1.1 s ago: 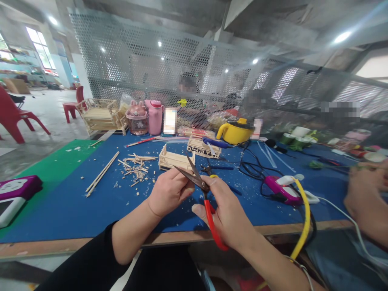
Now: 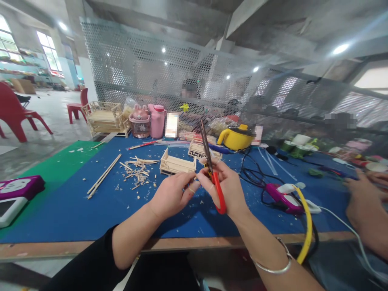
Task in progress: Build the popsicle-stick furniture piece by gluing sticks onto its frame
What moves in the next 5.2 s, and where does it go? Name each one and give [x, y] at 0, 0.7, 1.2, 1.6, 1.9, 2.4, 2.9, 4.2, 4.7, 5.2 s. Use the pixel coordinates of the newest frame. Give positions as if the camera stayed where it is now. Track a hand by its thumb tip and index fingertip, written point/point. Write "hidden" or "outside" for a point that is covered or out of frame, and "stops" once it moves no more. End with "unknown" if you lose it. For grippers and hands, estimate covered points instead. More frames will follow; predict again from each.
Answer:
red and yellow handled scissors: [212, 171] [200, 167] [199, 168] [199, 169] [200, 169] [201, 171] [212, 159] [203, 166] [199, 168] [198, 168]
short wooden stick piece: [196, 178] [182, 161] hidden hidden hidden [182, 163] [191, 174] [182, 161] stops
left hand: [198, 184]/[200, 178] [182, 161]/[187, 166] [178, 167]/[185, 163] [179, 168]/[186, 168] [180, 168]/[186, 168] [180, 165]/[182, 168] [189, 175]/[190, 177] [181, 159]/[182, 170] stops
right hand: [199, 173]/[200, 162] [188, 179]/[188, 161] [186, 188]/[188, 164] [185, 189]/[186, 165] [186, 189]/[184, 166] [186, 181]/[184, 166] [193, 167]/[197, 159] [194, 176]/[183, 165] [196, 181]/[177, 165] [201, 181]/[177, 166]

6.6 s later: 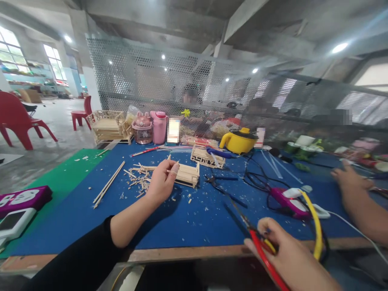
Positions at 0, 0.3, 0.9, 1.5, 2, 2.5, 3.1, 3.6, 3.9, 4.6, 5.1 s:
red and yellow handled scissors: [256, 235] [245, 195] [249, 196] stops
left hand: [177, 165]/[179, 168] [173, 166]/[175, 167] [187, 176]/[191, 177] [182, 177]/[181, 166] [183, 179]/[195, 160] [188, 176]/[198, 156] [188, 175]/[198, 153] [187, 177]/[197, 154] [186, 176]/[196, 154] [163, 163]/[164, 157] [159, 175]/[168, 156]
right hand: [245, 235]/[258, 234] [246, 197]/[248, 197] [187, 174]/[186, 174] [187, 177]/[186, 177] [191, 176]/[189, 175] [193, 176]/[188, 176] [203, 177]/[195, 159] [198, 179]/[190, 163] [193, 177]/[189, 166] stops

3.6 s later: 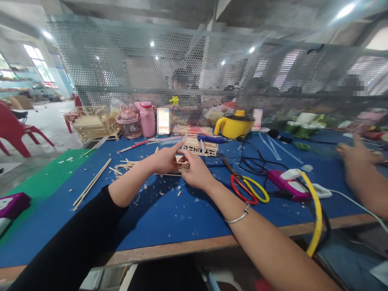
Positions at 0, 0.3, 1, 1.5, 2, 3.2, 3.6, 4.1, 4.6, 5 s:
left hand: [175, 168]/[184, 142] [174, 167]/[184, 143] [146, 155]/[148, 149] [143, 168]/[151, 147] [166, 164]/[174, 148] [179, 167]/[181, 167] stops
right hand: [186, 169]/[176, 153] [180, 167]/[175, 155] [179, 166]/[175, 155] [179, 166]/[174, 155] [178, 167]/[175, 154] [192, 168]/[180, 160] [190, 168]/[180, 163] [190, 168]/[181, 166] stops

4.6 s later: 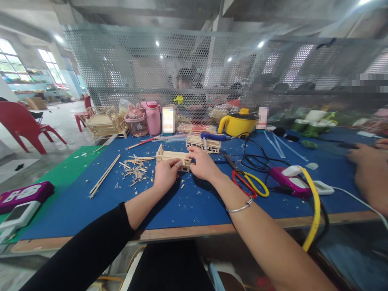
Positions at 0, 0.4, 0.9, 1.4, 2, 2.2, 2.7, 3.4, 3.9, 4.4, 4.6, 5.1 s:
right hand: [193, 163]/[185, 162] [193, 163]/[185, 163] [193, 164]/[184, 162] [193, 164]/[185, 162] [193, 164]/[185, 163] [193, 165]/[184, 162] [195, 163]/[181, 154] [189, 161]/[180, 157] [189, 160]/[181, 159] [189, 156]/[182, 154] [190, 157]/[182, 158] [179, 158]/[180, 161]

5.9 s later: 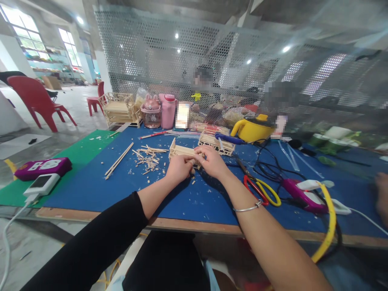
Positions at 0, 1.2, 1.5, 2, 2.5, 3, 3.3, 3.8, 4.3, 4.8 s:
left hand: [194, 161]/[198, 160] [151, 162]/[151, 160] [145, 155]/[148, 152] [154, 159]/[156, 160] [142, 144]/[148, 138] [155, 152]/[156, 153] [161, 151]/[162, 149] [190, 162]/[188, 160] stops

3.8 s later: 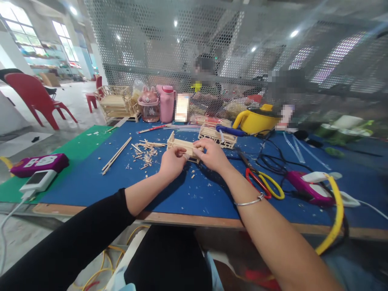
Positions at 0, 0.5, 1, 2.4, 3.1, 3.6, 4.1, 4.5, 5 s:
left hand: [189, 156]/[188, 153] [191, 153]/[187, 152] [190, 154]/[188, 152] [191, 153]/[189, 152] [193, 152]/[190, 151] [193, 151]/[188, 151] [187, 152]/[184, 150] [186, 164]/[189, 164] [185, 151]/[197, 140]

